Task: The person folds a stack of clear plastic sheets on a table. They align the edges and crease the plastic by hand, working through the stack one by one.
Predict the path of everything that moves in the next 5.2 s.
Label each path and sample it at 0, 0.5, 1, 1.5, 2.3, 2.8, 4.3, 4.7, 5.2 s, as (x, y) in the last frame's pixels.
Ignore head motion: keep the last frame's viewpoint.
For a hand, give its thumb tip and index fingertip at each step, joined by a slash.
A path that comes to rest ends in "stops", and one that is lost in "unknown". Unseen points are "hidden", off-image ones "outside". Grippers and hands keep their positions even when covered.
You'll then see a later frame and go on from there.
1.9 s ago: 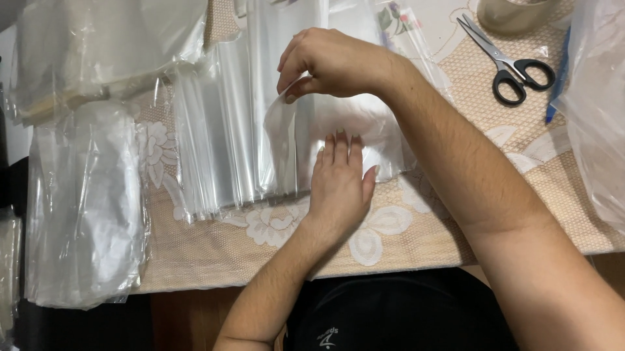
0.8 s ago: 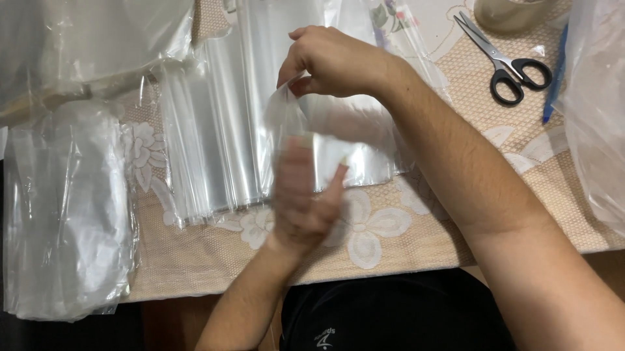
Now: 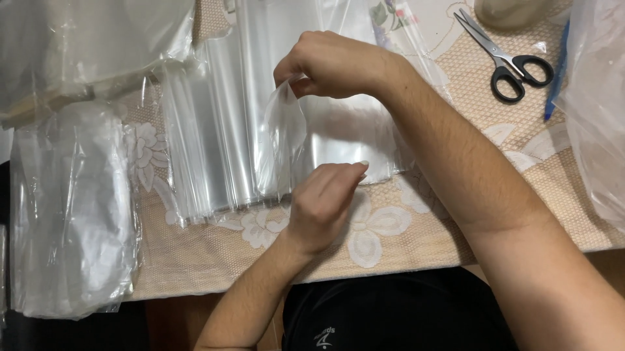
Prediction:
stack of clear plastic sheets: (317, 102) (319, 103) (318, 104) (311, 98) (288, 103) (315, 86) (298, 95) (295, 100) (282, 111)
left hand: (357, 180)/(364, 173) (336, 167)/(332, 160) (311, 157)/(256, 157) (264, 162)/(269, 127) (310, 195)/(303, 138) (236, 112)/(240, 90) (338, 110)/(318, 75) (346, 110)/(318, 66) (266, 85)/(242, 67)
right hand: (298, 92)/(305, 97) (292, 98)/(297, 102) (304, 97)/(290, 106) (358, 60)/(358, 40) (302, 28)/(285, 60) (383, 48)/(371, 57) (328, 59)/(338, 75) (341, 83)/(344, 88) (336, 87)/(335, 86)

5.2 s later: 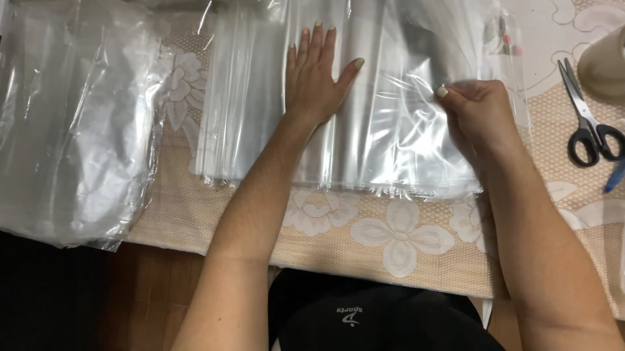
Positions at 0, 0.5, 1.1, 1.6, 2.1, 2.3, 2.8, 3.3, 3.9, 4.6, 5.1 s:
stack of clear plastic sheets: (361, 93) (349, 98) (378, 98) (388, 97) (379, 92) (379, 99) (376, 95) (372, 88) (379, 89) (394, 95) (385, 97)
left hand: (358, 60)/(329, 29) (263, 55)/(233, 31) (365, 57)/(376, 35) (420, 68)/(403, 26) (418, 148)/(404, 122) (415, 189)/(419, 124) (396, 183)/(400, 180) (359, 139)/(368, 94) (355, 136)/(380, 110) (365, 125)/(363, 119) (350, 119)/(355, 126)
right hand: (435, 90)/(432, 87) (431, 93)/(428, 93) (434, 91)/(431, 98) (457, 83)/(434, 99) (436, 116)/(433, 112) (430, 112)/(442, 112) (439, 110)/(439, 116) (445, 141)/(426, 109) (462, 121)/(450, 121) (421, 69)/(441, 56) (381, 190)/(378, 149)

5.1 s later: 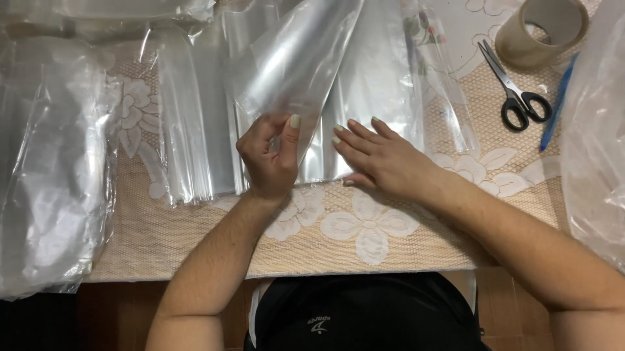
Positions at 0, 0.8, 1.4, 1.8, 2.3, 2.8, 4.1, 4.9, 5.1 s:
left hand: (293, 115)/(300, 121) (300, 117)/(304, 124) (319, 139)/(313, 121) (291, 115)/(296, 113) (301, 118)/(306, 119) (303, 120)/(307, 119) (299, 125)/(309, 107) (297, 121)/(313, 99) (298, 124)/(309, 99)
right hand: (341, 182)/(331, 143) (372, 143)/(370, 139) (311, 57)/(323, 84) (332, 164)/(334, 145) (329, 178)/(328, 168) (368, 161)/(363, 159) (381, 177)/(367, 159) (387, 133)/(382, 133) (389, 111)/(389, 114)

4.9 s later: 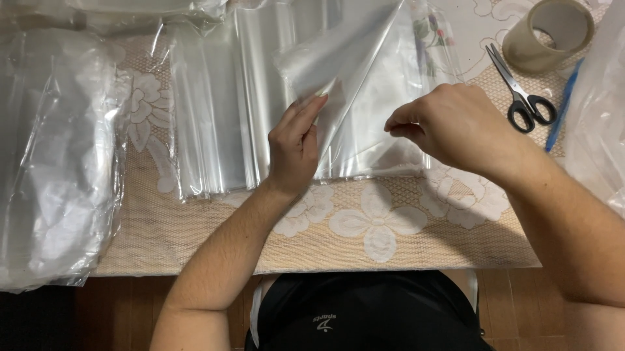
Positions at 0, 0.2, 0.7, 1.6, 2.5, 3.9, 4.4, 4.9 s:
left hand: (309, 118)/(326, 96) (310, 121)/(323, 96) (314, 113)/(315, 103) (312, 114)/(325, 102) (354, 136)/(351, 123) (355, 136)/(345, 125) (333, 117)/(334, 120) (339, 125)/(353, 115)
right hand: (398, 132)/(393, 132) (401, 110)/(400, 113) (348, 85)/(358, 77) (413, 157)/(406, 156) (396, 125)/(391, 125) (356, 104)/(358, 96) (384, 178)/(374, 158) (388, 144)/(383, 146)

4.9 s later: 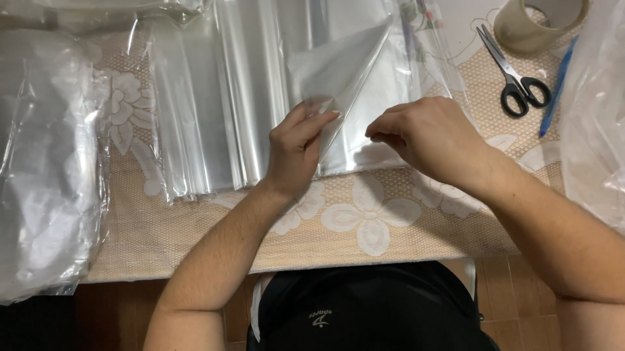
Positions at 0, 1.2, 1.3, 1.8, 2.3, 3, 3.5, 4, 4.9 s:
left hand: (325, 119)/(339, 107) (309, 112)/(319, 94) (310, 112)/(319, 94) (309, 112)/(321, 94) (311, 112)/(322, 94) (311, 114)/(323, 96) (325, 119)/(323, 104) (320, 122)/(320, 113) (323, 123)/(320, 126)
right hand: (377, 137)/(372, 138) (397, 118)/(405, 117) (401, 111)/(396, 110) (380, 149)/(375, 147) (369, 171)/(360, 152) (365, 133)/(362, 133) (325, 101)/(327, 106) (370, 99)/(374, 68) unknown

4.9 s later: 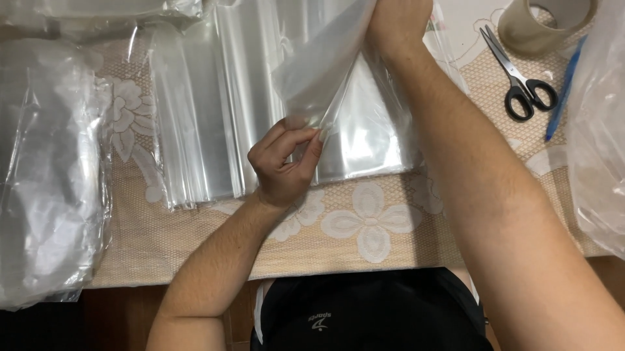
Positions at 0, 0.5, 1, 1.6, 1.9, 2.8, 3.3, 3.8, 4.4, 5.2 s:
left hand: (324, 130)/(321, 134) (311, 125)/(308, 128) (314, 125)/(312, 126) (296, 119)/(295, 124) (299, 116)/(299, 120) (316, 126)/(314, 124) (303, 122)/(267, 93) (316, 121)/(323, 124) (346, 143)/(343, 104) (250, 113)/(248, 79)

